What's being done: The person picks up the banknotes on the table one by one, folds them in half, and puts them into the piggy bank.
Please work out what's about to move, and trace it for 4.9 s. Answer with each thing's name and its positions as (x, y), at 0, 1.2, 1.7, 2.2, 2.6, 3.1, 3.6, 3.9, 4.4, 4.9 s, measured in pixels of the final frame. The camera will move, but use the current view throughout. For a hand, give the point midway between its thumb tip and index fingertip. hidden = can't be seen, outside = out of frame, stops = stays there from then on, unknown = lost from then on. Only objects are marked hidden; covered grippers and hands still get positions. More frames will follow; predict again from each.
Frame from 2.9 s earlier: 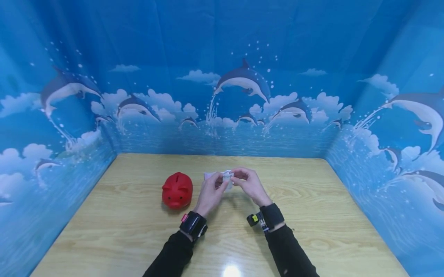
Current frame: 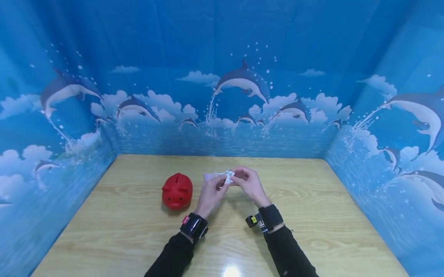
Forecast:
white and grey-green banknote: (229, 178) (229, 178) (229, 176) (230, 175) (230, 176) (229, 176) (227, 177) (225, 177) (219, 179) (207, 178)
left hand: (228, 180) (228, 180) (228, 180) (228, 182) (228, 183) (224, 183) (217, 182) (214, 181) (197, 181) (182, 182)
right hand: (230, 175) (230, 174) (231, 174) (229, 174) (226, 175) (226, 177) (227, 176) (225, 176) (219, 179) (204, 177)

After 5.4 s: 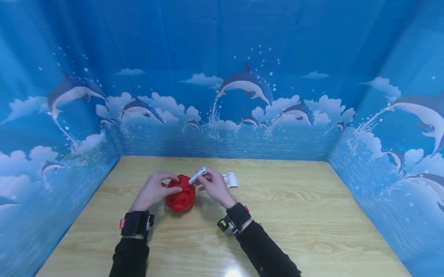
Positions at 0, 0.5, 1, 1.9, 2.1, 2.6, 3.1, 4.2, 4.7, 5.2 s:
white and grey-green banknote: (197, 176) (186, 174) (183, 173) (182, 173) (181, 173) (180, 175) hidden hidden hidden hidden
right hand: (195, 175) (183, 174) (179, 175) (177, 175) (177, 176) (176, 178) (173, 177) (174, 180) stops

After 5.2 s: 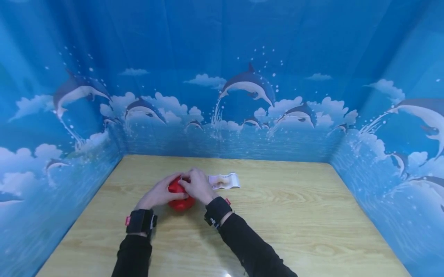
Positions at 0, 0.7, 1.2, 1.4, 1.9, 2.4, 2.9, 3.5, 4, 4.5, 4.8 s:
pink and white banknote: (225, 182) (225, 182) (225, 182) (225, 182) (223, 182) (221, 182) (223, 183) (233, 188) (234, 190) (232, 185) (233, 185)
left hand: (184, 183) (184, 183) (181, 179) (182, 175) (193, 178) (209, 185) (223, 191) (227, 192) (222, 182) (224, 187) (225, 185)
right hand: (178, 182) (180, 179) (193, 180) (208, 179) (224, 182) (224, 180) (226, 181) (235, 187) (237, 184) (238, 177) (237, 179)

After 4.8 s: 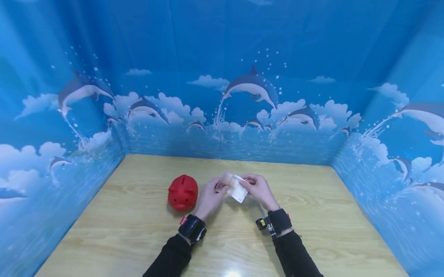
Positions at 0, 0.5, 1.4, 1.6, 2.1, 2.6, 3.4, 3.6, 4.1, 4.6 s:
right hand: (239, 180) (239, 176) (232, 178) (231, 179) (230, 180) (229, 181) (229, 179) (229, 180) (230, 181) (233, 179)

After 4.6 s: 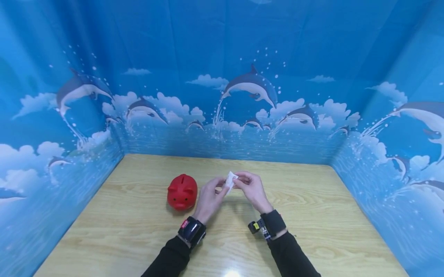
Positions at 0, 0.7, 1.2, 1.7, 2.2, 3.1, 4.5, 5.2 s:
pink and white banknote: (231, 181) (231, 182) (230, 183) (230, 183) (231, 182) (230, 183) (216, 183) (207, 180)
left hand: (228, 183) (229, 186) (229, 187) (229, 186) (230, 189) (223, 190) (193, 177) (188, 181)
right hand: (232, 178) (231, 180) (230, 179) (231, 180) (232, 178) (227, 181) (213, 181) (205, 178)

